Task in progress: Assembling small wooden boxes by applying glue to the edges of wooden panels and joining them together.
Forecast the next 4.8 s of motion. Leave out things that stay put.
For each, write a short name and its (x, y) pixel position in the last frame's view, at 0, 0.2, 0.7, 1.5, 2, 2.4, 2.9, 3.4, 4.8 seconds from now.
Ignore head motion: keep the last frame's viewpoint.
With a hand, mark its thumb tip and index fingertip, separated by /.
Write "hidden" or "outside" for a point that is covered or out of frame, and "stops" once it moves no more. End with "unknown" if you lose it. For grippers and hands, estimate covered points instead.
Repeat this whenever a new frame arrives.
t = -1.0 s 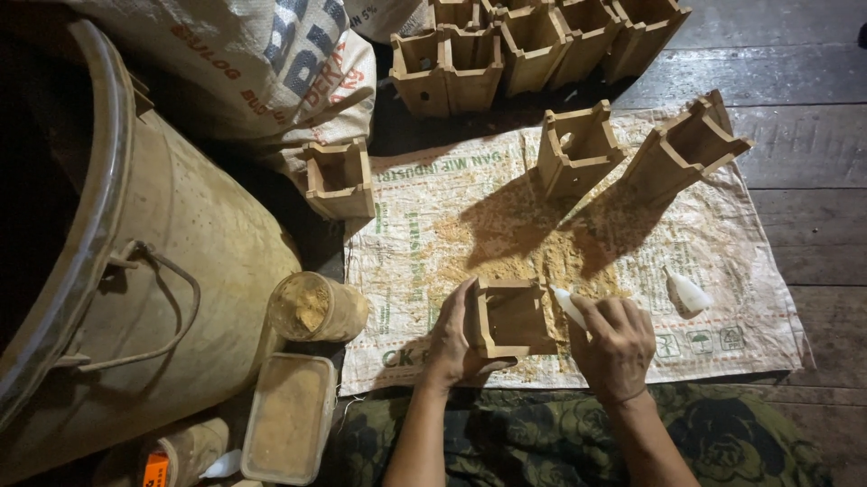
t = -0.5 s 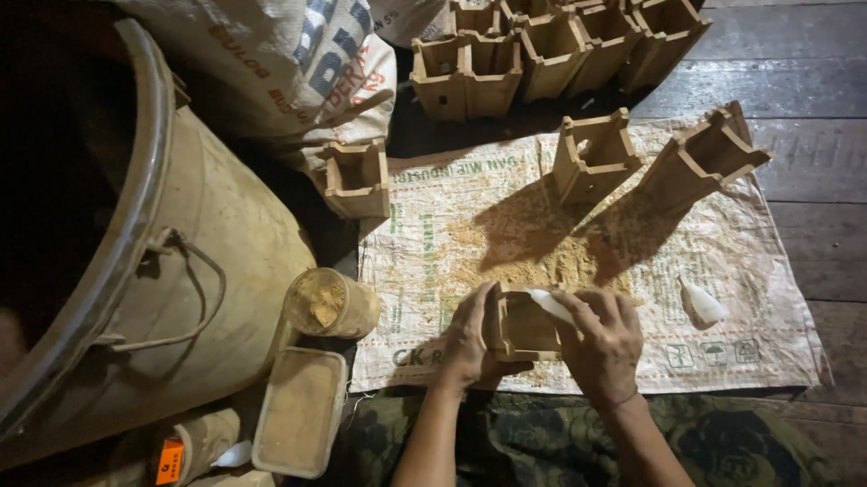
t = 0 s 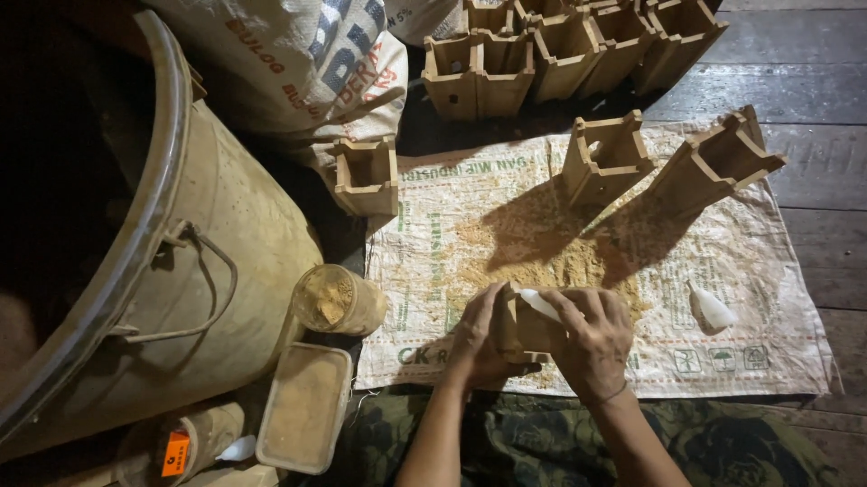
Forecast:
small wooden box: (528, 325) (528, 325) (530, 325) (530, 326) (508, 303) stops
white glue bottle: (542, 304) (542, 304) (547, 304) (543, 303) (609, 324) (597, 335) (591, 336) (602, 335) (538, 346)
left hand: (491, 314)/(500, 285) (481, 323)/(499, 284) (515, 348)/(496, 290) (516, 342)/(498, 287) (521, 343)/(464, 272) (526, 345)/(472, 273) (530, 347)/(475, 272) (529, 348)/(475, 273) (487, 321)/(475, 272)
right hand: (548, 304)/(545, 292) (545, 303)/(545, 291) (552, 309)/(552, 295) (554, 308)/(551, 294) (603, 330)/(612, 313) (597, 337)/(603, 322) (593, 338)/(599, 326) (603, 335)/(606, 325) (540, 342)/(542, 332)

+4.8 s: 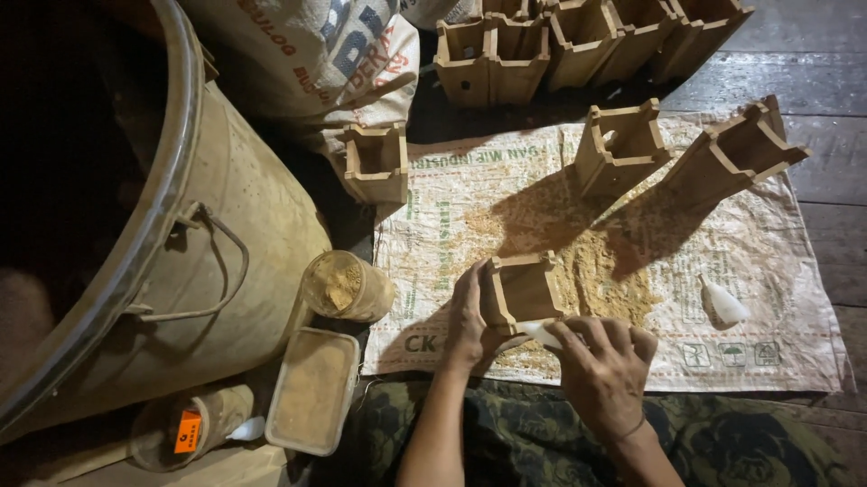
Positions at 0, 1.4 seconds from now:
small wooden box: (522, 294) (522, 257)
white glue bottle: (545, 335) (662, 346)
left hand: (493, 309)/(482, 260) (547, 297)/(469, 228)
right hand: (547, 331)/(549, 321) (654, 357)/(662, 337)

